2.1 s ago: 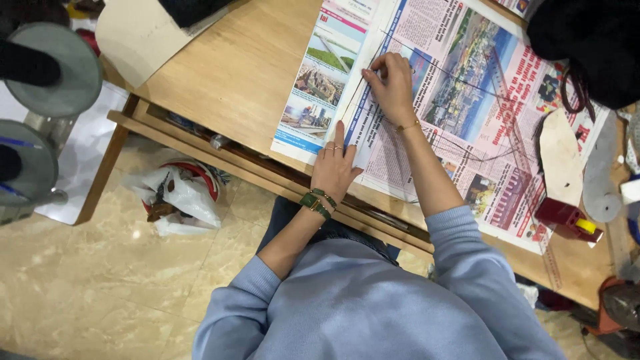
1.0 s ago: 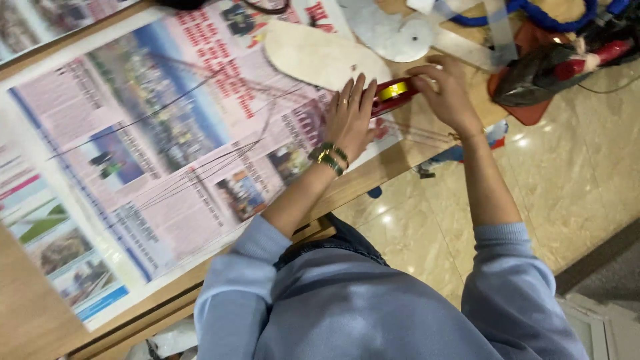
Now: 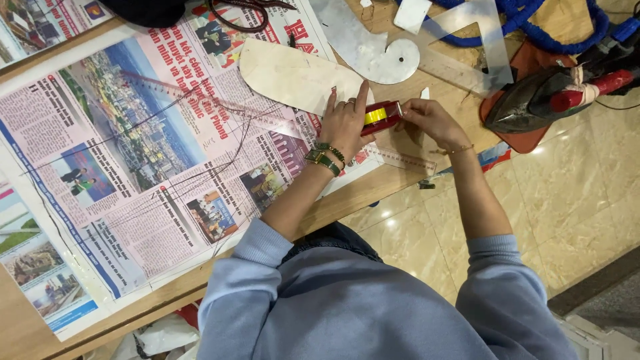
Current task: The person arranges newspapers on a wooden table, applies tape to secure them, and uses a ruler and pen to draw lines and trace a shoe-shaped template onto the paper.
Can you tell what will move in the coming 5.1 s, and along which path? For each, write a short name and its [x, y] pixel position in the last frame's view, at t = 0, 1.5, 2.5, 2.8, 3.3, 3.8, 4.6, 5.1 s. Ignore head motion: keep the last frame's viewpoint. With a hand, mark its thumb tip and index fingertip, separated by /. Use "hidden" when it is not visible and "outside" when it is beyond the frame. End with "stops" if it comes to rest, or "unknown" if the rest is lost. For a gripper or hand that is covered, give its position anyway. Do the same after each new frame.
left hand: [371, 139]/[365, 84] [248, 151]/[243, 151] [130, 262]/[96, 255] [126, 267]/[87, 259] [130, 263]/[91, 255] [138, 259]/[96, 252] [131, 264]/[92, 252] [155, 243]/[117, 226]
right hand: [400, 112]/[398, 118] [248, 157]/[237, 153] [53, 252]/[58, 244] [64, 237]/[66, 233] [63, 238]/[62, 234] [53, 239]/[37, 218] [70, 194]/[72, 188] [393, 116]/[391, 102]

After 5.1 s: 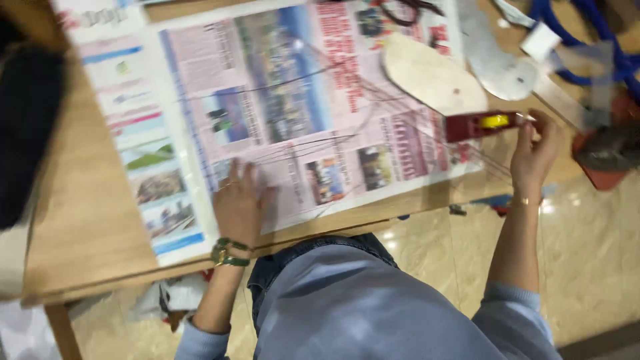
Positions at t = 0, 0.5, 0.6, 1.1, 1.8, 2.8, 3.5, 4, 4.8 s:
left hand: [277, 187]/[252, 164] [483, 151]/[485, 105] [484, 148]/[481, 109] [479, 143]/[477, 114] [477, 144]/[475, 115] [493, 144]/[490, 100] [335, 116]/[331, 109] [221, 171]/[196, 156] [222, 187]/[200, 170]
right hand: [528, 122]/[528, 110] [512, 112]/[506, 113] [511, 112]/[507, 115] [546, 107]/[551, 110] [501, 132]/[497, 136] [563, 117]/[558, 119] [378, 88]/[376, 46] [206, 124]/[211, 121] [181, 138]/[183, 133]

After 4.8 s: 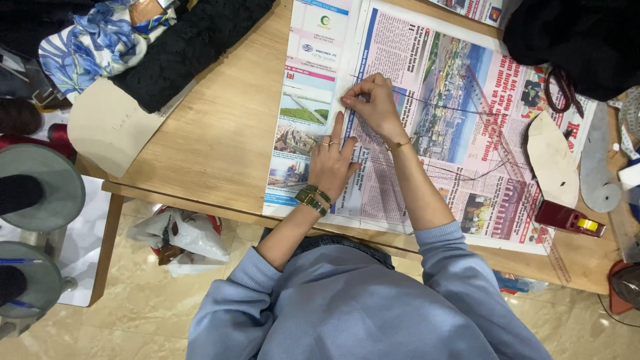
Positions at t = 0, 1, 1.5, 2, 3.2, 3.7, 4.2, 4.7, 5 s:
left hand: [355, 164]/[353, 141] [358, 163]/[353, 139] [360, 163]/[353, 137] [499, 223]/[521, 194] [554, 232]/[578, 207] [553, 233]/[579, 205] [598, 248]/[602, 223] [494, 173]/[491, 167] [423, 165]/[418, 150]
right hand: [343, 103]/[346, 99] [344, 70]/[362, 74] [448, 109]/[445, 102] [637, 251]/[638, 238] [624, 231]/[621, 235] [583, 233]/[580, 234] [607, 238]/[608, 236] [530, 171]/[564, 145] [425, 141]/[429, 141]

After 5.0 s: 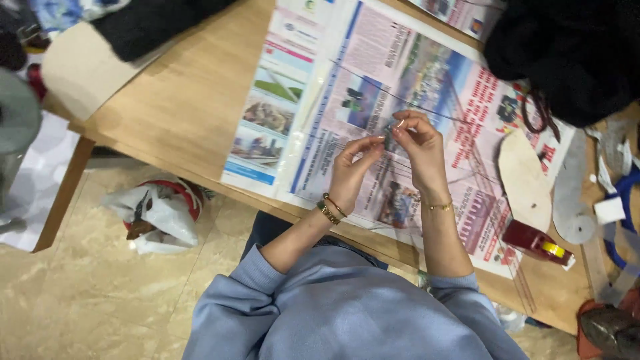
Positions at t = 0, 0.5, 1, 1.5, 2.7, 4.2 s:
left hand: [384, 148]/[382, 134] [348, 126]/[342, 102] [348, 123]/[343, 92] [351, 126]/[342, 92] [329, 191]/[326, 147] [537, 263]/[568, 232]
right hand: [392, 128]/[396, 129] [336, 59]/[336, 60] [331, 59]/[333, 58] [331, 55]/[333, 55] [356, 14]/[357, 25] [583, 258]/[576, 251]

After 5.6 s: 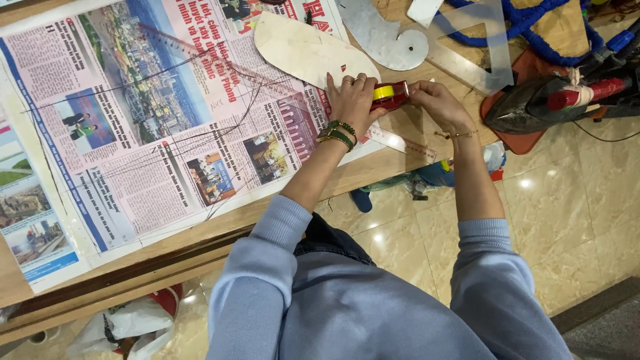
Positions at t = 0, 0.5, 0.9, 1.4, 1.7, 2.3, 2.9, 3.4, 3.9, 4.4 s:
left hand: [384, 111]/[375, 84] [385, 107]/[375, 80] [362, 114]/[362, 109] [227, 181]/[228, 169] [163, 229]/[162, 222] [60, 284]/[72, 267] [108, 297]/[111, 285] [131, 289]/[90, 279] [142, 281]/[107, 271] [144, 281]/[100, 269]
right hand: [404, 92]/[404, 97] [415, 101]/[416, 104] [403, 111]/[377, 118] [244, 174]/[242, 173] [171, 213]/[175, 212] [92, 269]/[96, 269] [111, 303]/[104, 272] [87, 251]/[88, 252] [79, 265]/[91, 260] [89, 257]/[101, 251]

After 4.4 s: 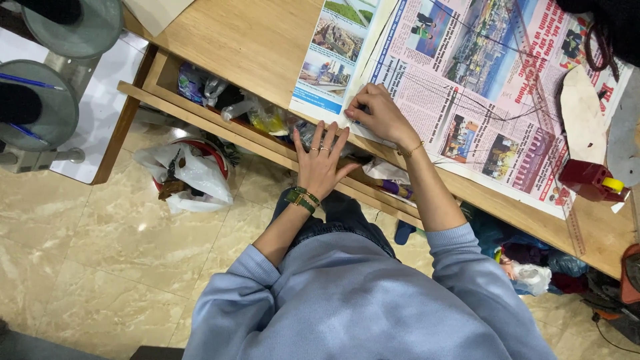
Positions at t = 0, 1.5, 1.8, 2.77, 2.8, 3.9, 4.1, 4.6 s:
red tape dispenser: [593, 182] [593, 182] [593, 182] [593, 182] [593, 182] outside outside outside
left hand: [359, 163]/[348, 128] [358, 160]/[342, 125] [357, 160]/[341, 125] [428, 166]/[435, 130] [434, 168]/[441, 133] [461, 169]/[460, 133] [455, 171]/[455, 138] [458, 171]/[457, 142]
right hand: [347, 114]/[352, 116] [343, 118]/[357, 99] [347, 98]/[361, 91] [498, 182]/[519, 175] [511, 183]/[535, 177] outside outside outside

